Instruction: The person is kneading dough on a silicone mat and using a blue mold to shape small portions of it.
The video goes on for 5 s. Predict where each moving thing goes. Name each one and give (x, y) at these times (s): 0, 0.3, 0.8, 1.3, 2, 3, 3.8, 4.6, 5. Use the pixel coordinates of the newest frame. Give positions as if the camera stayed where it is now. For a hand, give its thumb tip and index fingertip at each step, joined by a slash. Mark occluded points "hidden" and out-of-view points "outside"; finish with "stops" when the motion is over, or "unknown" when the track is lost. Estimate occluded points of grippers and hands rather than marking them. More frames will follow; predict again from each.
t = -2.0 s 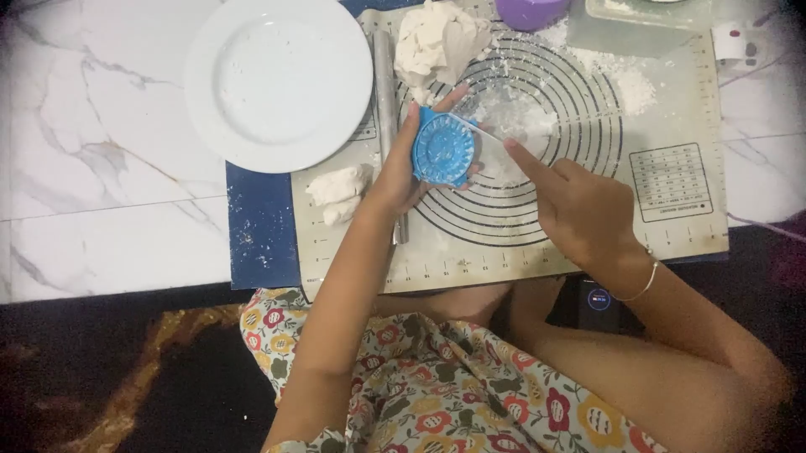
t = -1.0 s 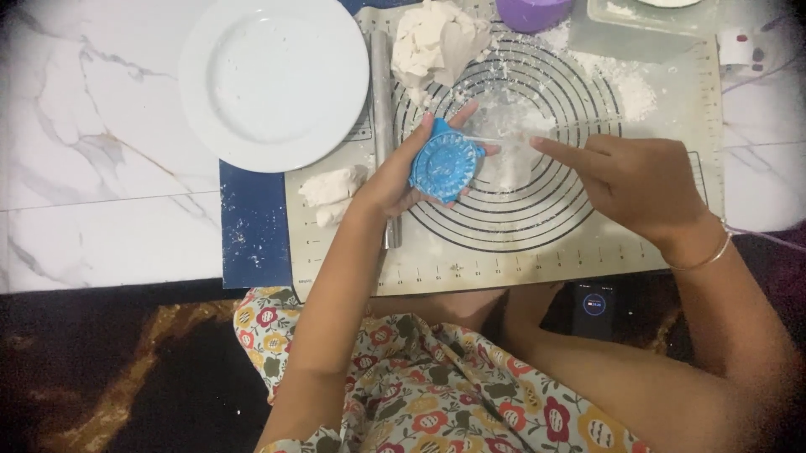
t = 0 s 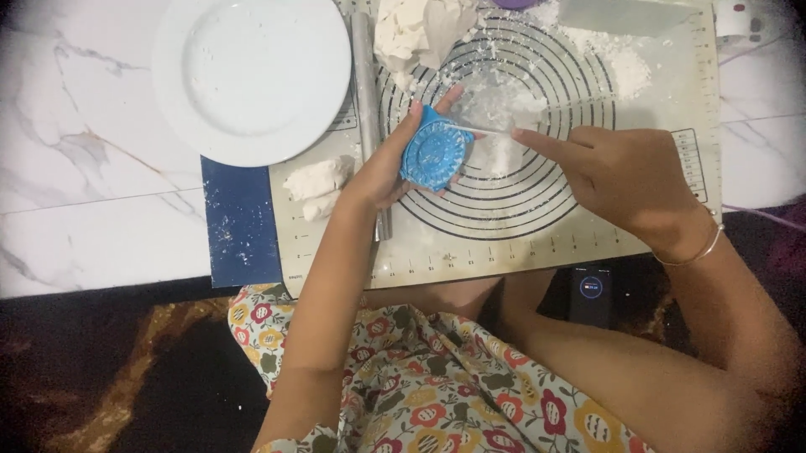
blue dumpling mold: (435, 151) (437, 152) (438, 144) (434, 137) (431, 136) (433, 131) (428, 127) (440, 130) (421, 111)
clear plastic knife: (486, 132) (485, 144) (480, 139) (467, 149) (483, 155) (483, 137) (478, 141) (470, 178) (465, 151)
left hand: (417, 104)/(459, 85) (424, 108)/(462, 86) (425, 108)/(458, 82) (417, 101)/(454, 80) (401, 94)/(454, 79) (407, 99)/(446, 73) (401, 103)/(441, 73) (409, 104)/(456, 117) (409, 108)/(431, 64)
right hand: (583, 144)/(517, 136) (567, 156)/(518, 143) (589, 178)/(513, 149) (555, 189)/(500, 164) (551, 186)/(511, 165) (542, 194)/(507, 160) (540, 194)/(502, 165) (505, 204)/(487, 174) (537, 194)/(495, 166)

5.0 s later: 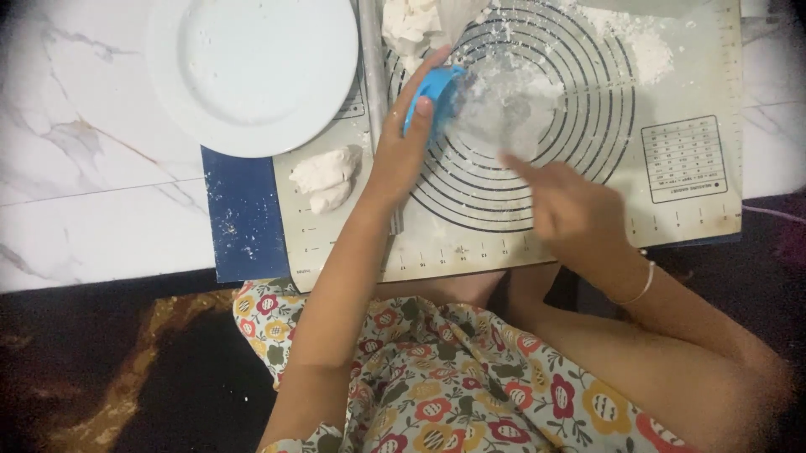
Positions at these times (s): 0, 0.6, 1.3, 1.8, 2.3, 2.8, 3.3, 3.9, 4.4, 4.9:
blue dumpling mold: (437, 101) (400, 91) (383, 92) (377, 92) (382, 94) (385, 95) (388, 94) (387, 91) (380, 93) (382, 95)
clear plastic knife: (479, 141) (582, 92) (560, 152) (507, 158) (454, 194) (531, 141) (481, 182) (501, 161) (502, 169) (507, 163)
left hand: (426, 97)/(446, 49) (383, 94)/(394, 36) (353, 86)/(366, 36) (347, 84)/(364, 36) (352, 82)/(370, 36) (357, 82)/(374, 39) (358, 79)/(375, 36) (357, 79)/(374, 35) (347, 80)/(367, 38) (343, 81)/(367, 40)
right hand: (552, 185)/(510, 157) (608, 155)/(599, 110) (576, 182)/(594, 182) (516, 177)/(524, 181) (498, 212)/(473, 203) (569, 185)/(553, 162) (508, 205)/(511, 196) (523, 190)/(521, 186) (528, 195)/(519, 184) (521, 187)/(521, 181)

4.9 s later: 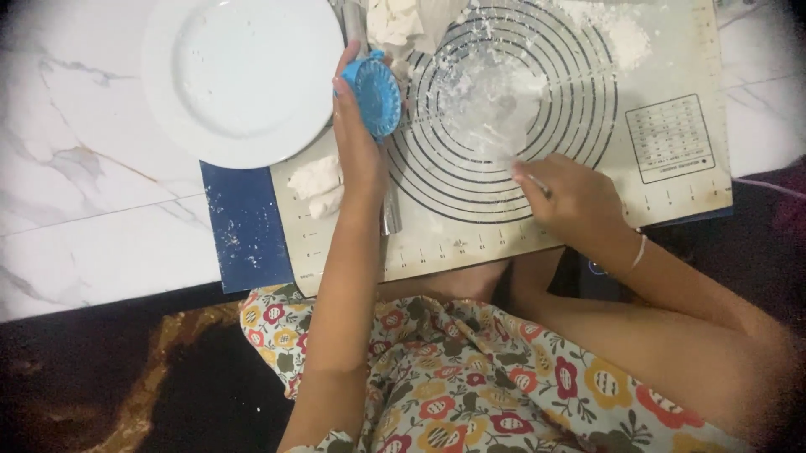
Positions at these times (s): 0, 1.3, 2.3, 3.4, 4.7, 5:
clear plastic knife: (500, 154) (503, 135) (516, 126) (515, 116) (575, 61) (527, 110)
left hand: (335, 84)/(356, 44) (335, 74)/(359, 40) (333, 72)/(360, 37) stops
right hand: (516, 175)/(516, 171) (518, 154)/(517, 148) (533, 150)/(535, 139) (529, 136)/(526, 125) (588, 87)/(583, 84) (548, 136)/(542, 128)

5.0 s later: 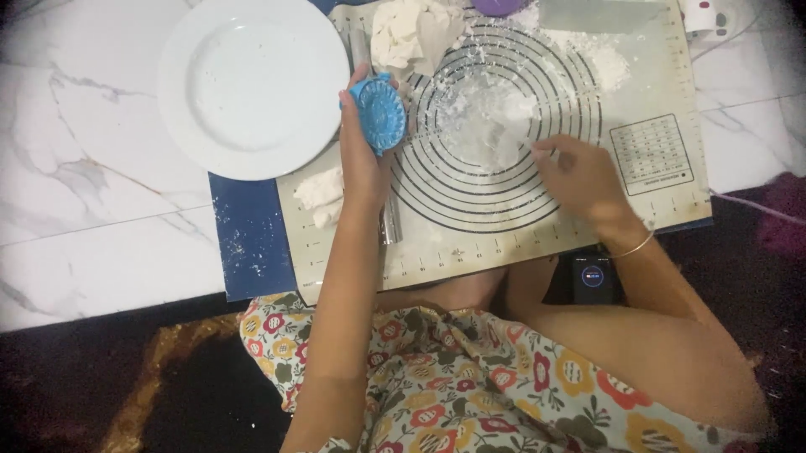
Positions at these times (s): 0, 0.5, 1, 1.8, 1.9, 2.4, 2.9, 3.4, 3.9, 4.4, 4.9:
blue dumpling mold: (378, 113) (380, 116) (381, 115) (384, 114) (383, 114) (381, 116) (365, 113) (350, 117) stops
clear plastic knife: (518, 133) (591, 96) (536, 212) (548, 187) (581, 143) (475, 205) (501, 129) (484, 99) (425, 168) (429, 175) (419, 175)
left hand: (343, 94)/(366, 65) (343, 95)/(368, 67) (347, 96)/(371, 68) (349, 96)/(371, 67) (348, 95)/(370, 66) (345, 96)/(368, 67) (323, 102)/(346, 68) (306, 113)/(326, 73) stops
right hand: (537, 157)/(532, 149) (604, 117)/(600, 119) (572, 217)/(565, 222) (582, 195)/(584, 197) (612, 158)/(610, 159) (496, 209)/(522, 216) (512, 144)/(516, 160) (507, 114)/(514, 126) (465, 211)/(462, 213) (461, 209)/(463, 206) (441, 198)/(433, 187)

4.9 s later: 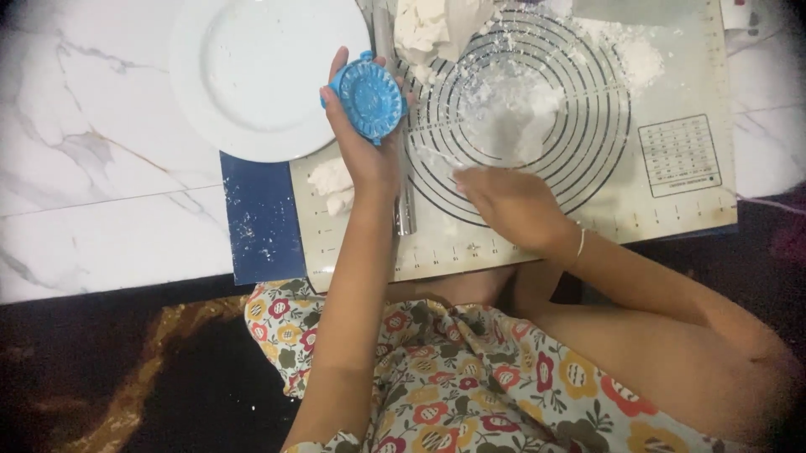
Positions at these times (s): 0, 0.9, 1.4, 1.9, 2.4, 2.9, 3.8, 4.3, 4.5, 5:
clear plastic knife: (441, 165) (476, 85) (541, 55) (485, 80) (475, 96) (498, 75) (485, 83) (538, 37) (528, 40) (557, 25)
right hand: (463, 190)/(454, 178) (493, 114)/(502, 128) (546, 82)/(541, 77) (510, 110)/(503, 122) (503, 116)/(496, 128) (512, 92)/(513, 104) (506, 106)/(493, 106) (546, 71)/(542, 70) (537, 73)/(533, 66) (556, 62)/(563, 67)

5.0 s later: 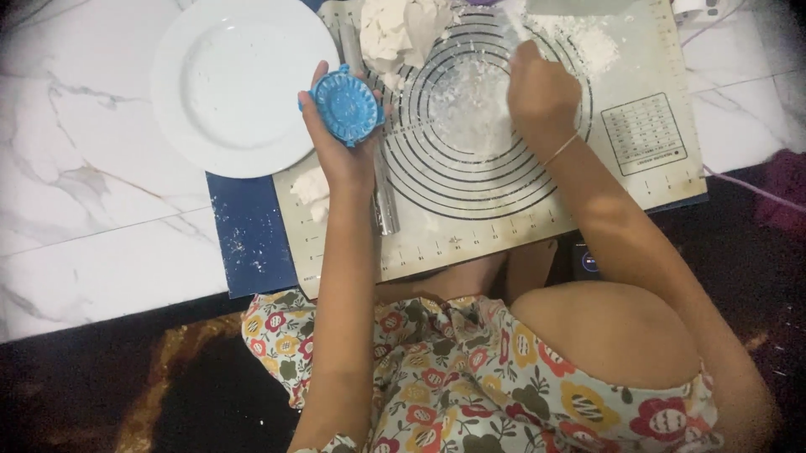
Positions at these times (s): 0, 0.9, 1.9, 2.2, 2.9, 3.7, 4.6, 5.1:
clear plastic knife: (515, 25) (579, 52) (535, 60) (526, 70) (489, 115) (497, 81) (516, 85) (520, 83)
right hand: (518, 59)/(526, 64) (594, 79)/(592, 87) (566, 72)/(536, 43) (550, 86)/(568, 110) (536, 148)/(530, 149) (522, 112)/(524, 117) (538, 101)/(541, 124) (544, 98)/(545, 120)

